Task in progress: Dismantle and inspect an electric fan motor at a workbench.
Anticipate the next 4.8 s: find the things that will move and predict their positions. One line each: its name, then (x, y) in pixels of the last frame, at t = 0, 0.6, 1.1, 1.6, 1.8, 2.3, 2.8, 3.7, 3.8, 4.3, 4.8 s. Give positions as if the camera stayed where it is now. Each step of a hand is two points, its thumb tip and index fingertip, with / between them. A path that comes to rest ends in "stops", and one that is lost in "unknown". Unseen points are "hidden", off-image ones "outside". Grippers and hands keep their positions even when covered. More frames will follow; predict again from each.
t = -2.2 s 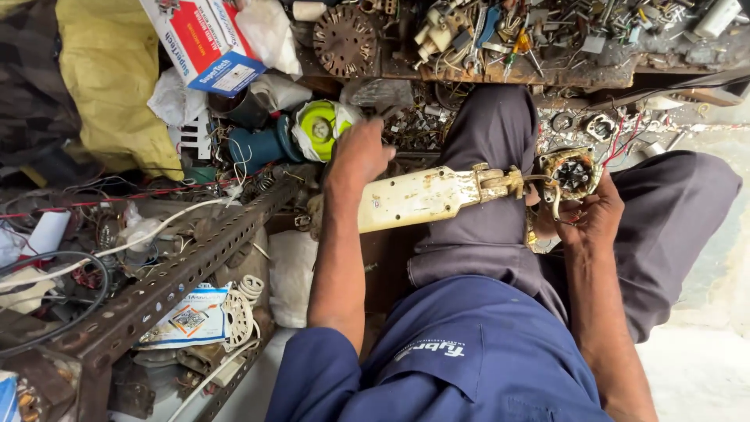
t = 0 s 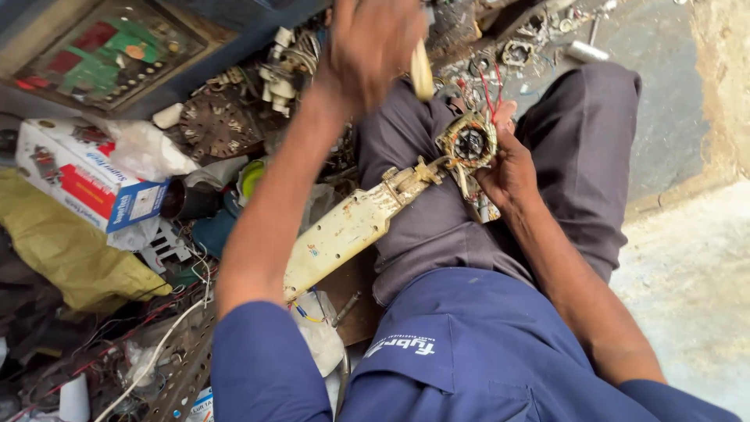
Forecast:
open fan motor with red wires and cream mounting arm: (469, 144) (458, 140) (458, 135) (451, 136) (447, 150) (449, 149) (457, 145) (466, 146) (468, 145) (459, 151) (464, 142)
flat paintbrush with wooden handle: hidden (371, 147) (359, 140) (474, 253) (463, 251) (469, 219) hidden hidden hidden hidden hidden
right hand: (500, 124)/(484, 122) (494, 117)/(473, 110) (492, 119)/(464, 117) (484, 117)/(457, 117) (483, 127)/(449, 131) (480, 122)/(448, 124) (488, 130)/(464, 131) (486, 118)/(477, 111) (486, 122)/(481, 109) (493, 117)/(488, 104) (484, 119)/(470, 114)

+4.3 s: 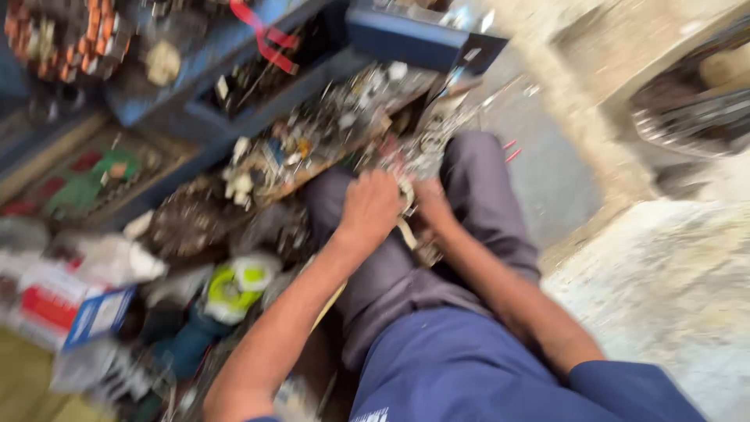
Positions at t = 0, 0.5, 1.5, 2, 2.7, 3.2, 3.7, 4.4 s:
right hand: (422, 166)/(417, 159) (414, 166)/(404, 167) (413, 168)/(399, 174) (413, 167)/(400, 174) (413, 167)/(397, 173) (415, 166)/(399, 171) (416, 167)/(404, 170) (412, 167)/(422, 172)

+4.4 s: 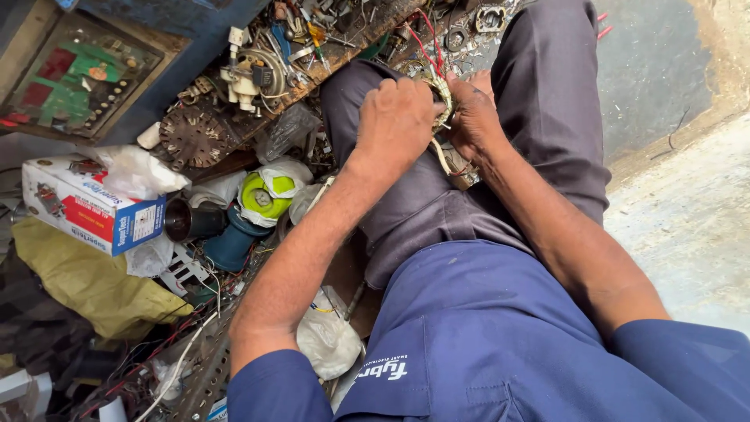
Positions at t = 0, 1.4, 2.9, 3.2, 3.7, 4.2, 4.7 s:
left hand: (435, 108)/(421, 104) (431, 111)/(439, 98) (415, 135)/(413, 113) (413, 139)/(412, 108) (422, 135)/(409, 127) (398, 132)/(401, 103) (434, 109)/(434, 94)
right hand: (451, 74)/(465, 79) (462, 75)/(453, 79) (456, 76)/(440, 79) (457, 77)/(448, 71) (456, 80)/(475, 59) (459, 79)/(441, 80) (457, 81)/(447, 73)

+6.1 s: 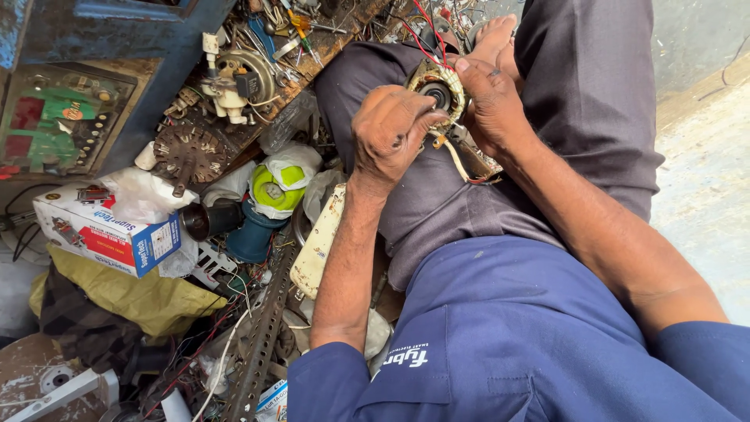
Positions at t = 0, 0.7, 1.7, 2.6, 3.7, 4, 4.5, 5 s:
open fan motor with red wires and cream mounting arm: (436, 95) (446, 103) (450, 105) (443, 116) stops
metal motor end cover with oscillation gearbox: (237, 81) (237, 81) (228, 107) (383, 64) (391, 52) (393, 51) (399, 47) (403, 54)
left hand: (442, 115)/(431, 97) (241, 126)/(185, 114) (251, 111)/(183, 102) (370, 112)/(311, 32) (358, 62)/(365, 58) (359, 63)/(366, 58) (365, 63)/(374, 55) (373, 71)/(377, 50)
right hand: (463, 64)/(442, 64) (476, 66)/(461, 71) (476, 74)/(476, 58) (447, 35)/(432, 16) (420, 20)/(423, 20) (420, 21)/(426, 24) (427, 15)/(427, 19) (427, 18)/(429, 18)

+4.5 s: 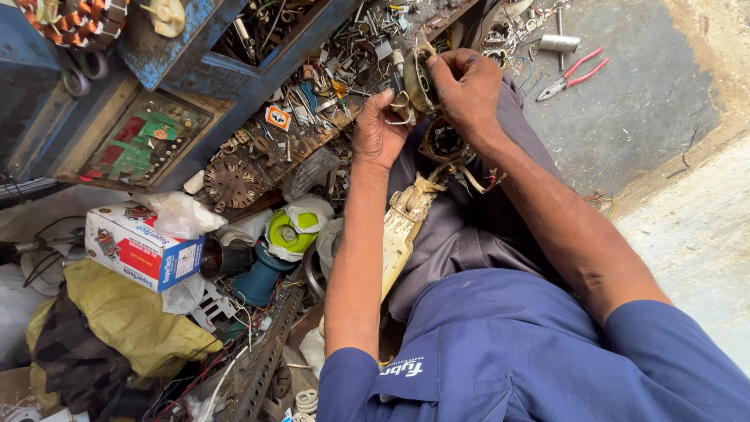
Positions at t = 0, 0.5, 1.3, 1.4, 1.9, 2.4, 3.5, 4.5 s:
metal motor end cover with oscillation gearbox: (414, 82) (416, 87) (420, 90) (419, 89) (418, 89) (420, 89) (427, 106) (447, 117)
left hand: (387, 92)/(394, 90) (392, 98)/(397, 85) (393, 100)/(399, 80) (393, 100)/(399, 80) (392, 99)/(396, 84) (395, 89)/(399, 76) (415, 115)/(394, 60) (453, 122)/(417, 63)
right hand: (436, 59)/(436, 65) (436, 61)/(437, 64) (439, 77)/(434, 66) (437, 79)/(435, 68) (437, 75)/(440, 69) (438, 71)/(442, 70) (443, 82)/(444, 78) (464, 84)/(471, 86)

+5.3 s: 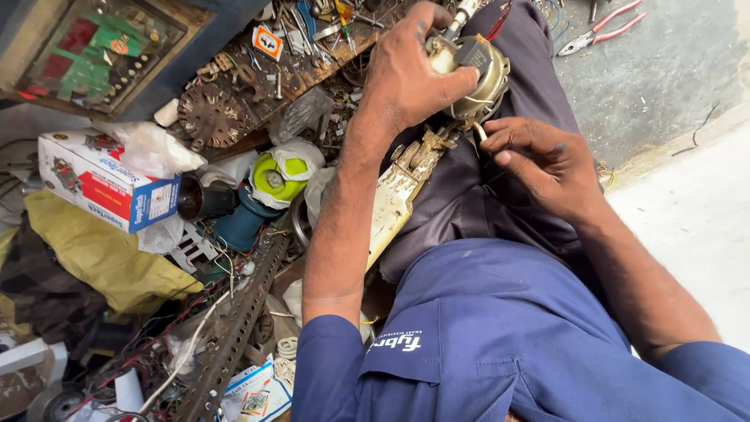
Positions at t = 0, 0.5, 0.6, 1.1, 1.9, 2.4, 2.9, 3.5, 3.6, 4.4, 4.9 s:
open fan motor with red wires and cream mounting arm: (473, 103) (476, 104) (481, 105) (482, 116) (480, 118) (482, 120) (484, 121) (479, 118) (478, 115) (481, 113) (472, 122)
metal motor end cover with oscillation gearbox: (471, 73) (471, 68) (477, 71) (477, 88) (489, 85) (489, 91) (491, 93) (484, 89) (482, 88) (480, 87) (471, 95)
left hand: (468, 72)/(447, 22) (479, 70)/(453, 16) (478, 74)/(453, 18) (478, 108)/(453, 20) (496, 121)/(476, 35) (492, 126)/(478, 48) (498, 132)/(477, 49) (497, 126)/(466, 55) (490, 130)/(467, 51) (482, 120)/(459, 64) (477, 129)/(456, 75)
right hand: (501, 158)/(494, 149) (480, 221)/(470, 210) (481, 222)/(471, 204) (507, 74)/(497, 51) (511, 56)/(508, 58) (513, 48)/(512, 50) (513, 44)/(515, 48) (509, 43)/(508, 47) (510, 50)/(509, 51) (510, 64)/(511, 74) (491, 70)/(504, 79)

